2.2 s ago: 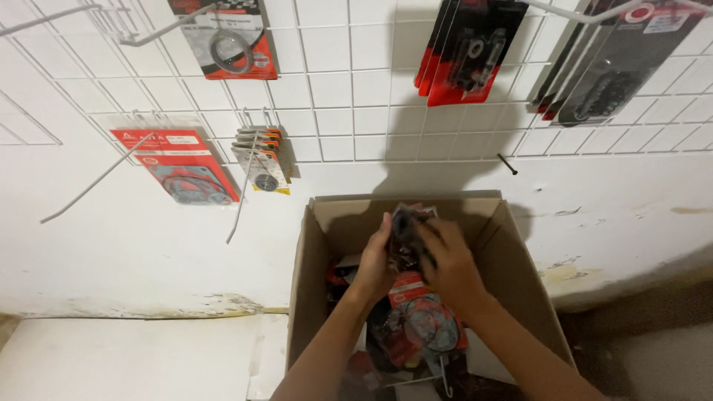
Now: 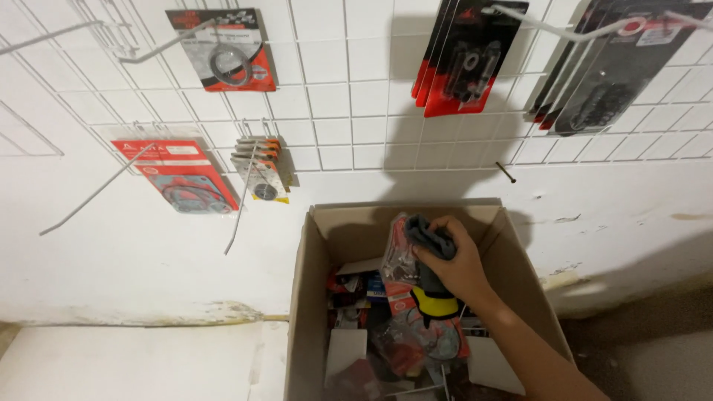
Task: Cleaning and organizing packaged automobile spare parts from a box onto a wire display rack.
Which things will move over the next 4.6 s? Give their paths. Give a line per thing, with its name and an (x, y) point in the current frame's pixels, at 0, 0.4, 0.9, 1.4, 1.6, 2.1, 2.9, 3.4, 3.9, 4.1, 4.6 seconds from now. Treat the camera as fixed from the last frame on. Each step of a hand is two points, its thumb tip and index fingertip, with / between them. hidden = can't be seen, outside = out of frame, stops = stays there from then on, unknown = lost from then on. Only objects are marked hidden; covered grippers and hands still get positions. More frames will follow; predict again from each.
small red and clear plastic parts packet: (399, 250) (402, 250) (408, 257) (408, 245) (402, 244) (400, 253) (406, 251) (412, 251) (407, 249) (417, 231) (418, 224)
dark grey and yellow cleaning cloth: (432, 263) (438, 263) (421, 237) (399, 253) (391, 257) (416, 236) (404, 247) (438, 244) (422, 247) (416, 246) (416, 248)
right hand: (416, 247)/(428, 235) (419, 244)/(431, 232) (428, 255)/(419, 236) (409, 269)/(396, 252) (412, 273)/(394, 254) (425, 256)/(414, 239) (412, 256)/(408, 246) (433, 233)/(433, 223) (420, 244)/(417, 233) (418, 246)/(414, 235) (417, 248)/(412, 237)

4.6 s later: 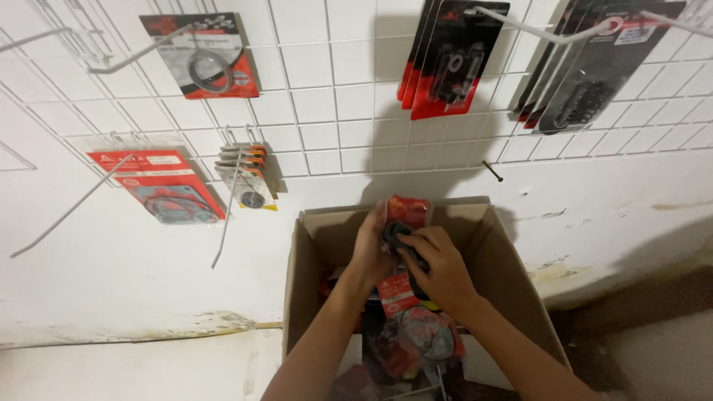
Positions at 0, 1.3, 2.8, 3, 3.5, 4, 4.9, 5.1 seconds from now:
small red and clear plastic parts packet: (405, 223) (397, 223) (408, 225) (403, 239) (402, 233) (388, 230) (356, 215) (356, 215)
dark grey and yellow cleaning cloth: (404, 247) (381, 243) (387, 236) (416, 225) (425, 225) (414, 250) (396, 236) (398, 236)
left hand: (382, 192)/(396, 200) (367, 202)/(388, 202) (385, 209)/(404, 206) (387, 208)/(403, 203) (381, 212)/(410, 208) (402, 221)/(396, 204) (376, 229)/(363, 202) (377, 233)/(363, 205)
right hand: (405, 248)/(400, 237) (389, 251)/(382, 242) (400, 239)/(396, 240) (418, 221)/(418, 225) (421, 207)/(424, 210) (409, 210)/(412, 222) (396, 227)/(408, 202) (401, 228)/(411, 209)

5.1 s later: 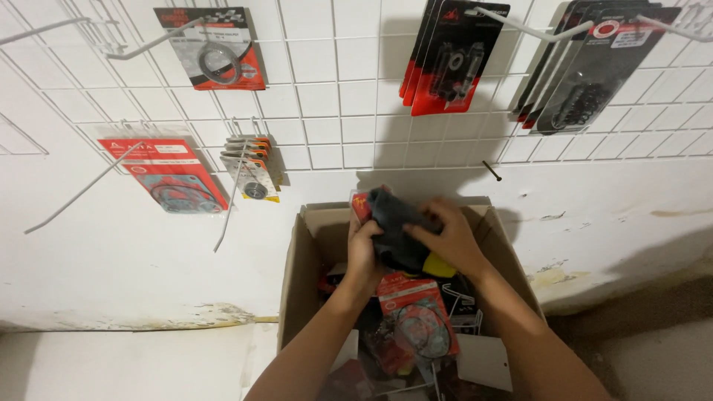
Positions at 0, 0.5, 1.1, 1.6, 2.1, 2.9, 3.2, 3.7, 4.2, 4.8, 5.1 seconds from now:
small red and clear plastic parts packet: (362, 214) (376, 215) (362, 209) (382, 232) (379, 239) (376, 249) (388, 264) (364, 259) (386, 241) (399, 216) (418, 221)
dark grey and yellow cleaning cloth: (403, 236) (410, 235) (404, 226) (445, 264) (438, 294) (439, 258) (431, 255) (404, 248) (401, 219) (376, 234) (389, 229)
left hand: (382, 233)/(370, 204) (399, 212)/(383, 197) (372, 202)/(363, 198) (374, 193)/(361, 205) (382, 226)/(390, 243) (366, 210)/(386, 227) (395, 220)/(392, 218) (383, 227)/(378, 215) (377, 208)/(387, 216) (366, 209)/(383, 208) (379, 217)/(401, 222)
right hand: (407, 229)/(417, 211) (406, 221)/(420, 201) (436, 211)/(433, 207) (421, 211)/(430, 219) (399, 238)/(394, 249) (422, 207)/(436, 215) (441, 193)/(451, 211) (404, 272)/(403, 219) (410, 245)/(408, 196) (376, 256)/(377, 217) (386, 253)/(394, 208)

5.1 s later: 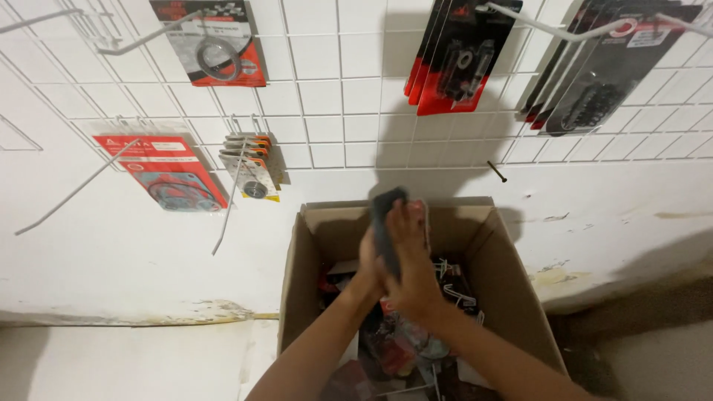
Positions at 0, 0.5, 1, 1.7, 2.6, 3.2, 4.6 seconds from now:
small red and clear plastic parts packet: (417, 221) (404, 214) (388, 210) (406, 214) (388, 213) (383, 239) (388, 221)
dark grey and yellow cleaning cloth: (387, 229) (378, 236) (378, 237) (384, 234) (380, 246) (395, 218) (410, 215)
left hand: (376, 217)/(399, 222) (368, 212)/(387, 211) (356, 191)/(390, 204) (373, 195)/(392, 219) (354, 198)/(378, 211) (370, 200)/(394, 202) (385, 204)/(359, 190)
right hand: (384, 253)/(392, 209) (375, 264)/(371, 225) (387, 265)/(378, 231) (390, 255)/(377, 231) (391, 269)/(375, 243) (401, 242)/(389, 218) (390, 235)/(405, 205)

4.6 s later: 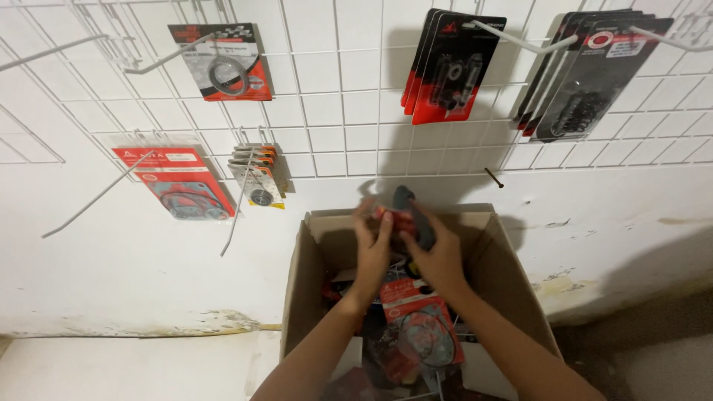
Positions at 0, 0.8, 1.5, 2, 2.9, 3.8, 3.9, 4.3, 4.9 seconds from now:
small red and clear plastic parts packet: (396, 226) (384, 253) (389, 265) (393, 252) (385, 252) (410, 228) (382, 248) (389, 266) (393, 247)
dark grey and yellow cleaning cloth: (417, 221) (388, 233) (384, 236) (416, 222) (403, 232) (389, 245) (398, 234) (397, 240) (419, 227)
left hand: (392, 209)/(368, 196) (357, 206)/(390, 214) (366, 207)/(388, 221) (377, 216)/(402, 230) (378, 213)/(406, 227) (381, 199)/(402, 223) (377, 213)/(396, 230) (383, 205)/(405, 228) (371, 211)/(403, 214)
right hand: (397, 240)/(412, 211) (387, 254)/(383, 236) (386, 281)/(383, 244) (407, 246)/(407, 234) (397, 255)/(400, 245) (380, 269)/(381, 255) (390, 270)/(398, 247) (399, 256)/(398, 247) (413, 235)/(413, 229)

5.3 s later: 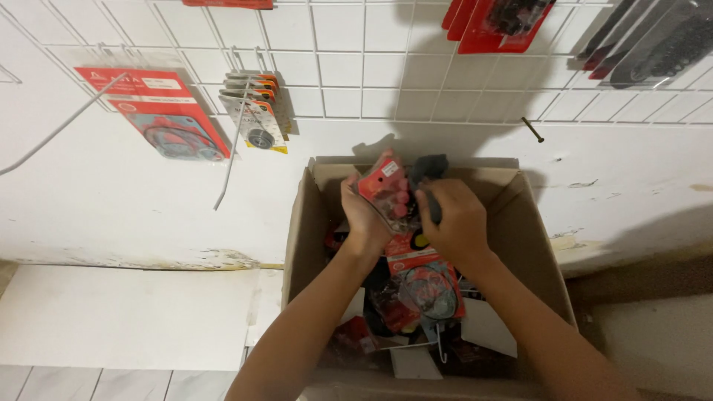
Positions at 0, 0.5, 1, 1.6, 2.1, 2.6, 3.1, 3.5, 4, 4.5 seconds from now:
small red and clear plastic parts packet: (387, 193) (386, 193) (367, 184) (387, 180) (387, 184) (371, 190) (374, 186) (384, 180) (389, 188) (399, 206)
dark grey and yellow cleaning cloth: (428, 184) (422, 182) (423, 203) (384, 205) (385, 205) (402, 197) (400, 196) (384, 201) (392, 197) (427, 172)
left hand: (355, 170)/(385, 161) (352, 168)/(380, 167) (331, 154)/(363, 155) (359, 164)/(391, 165) (370, 151)/(389, 170) (344, 150)/(382, 158) (343, 149)/(381, 149) (367, 139)/(406, 156) (381, 152)/(409, 173) (383, 166)/(409, 180)
right hand: (418, 193)/(424, 193) (419, 201)/(416, 188) (432, 204)/(427, 193) (388, 226)/(380, 211) (387, 230)/(383, 218) (407, 222)/(403, 214) (408, 216)/(400, 203) (385, 234)/(377, 217) (398, 221)/(393, 206) (417, 195)/(414, 184)

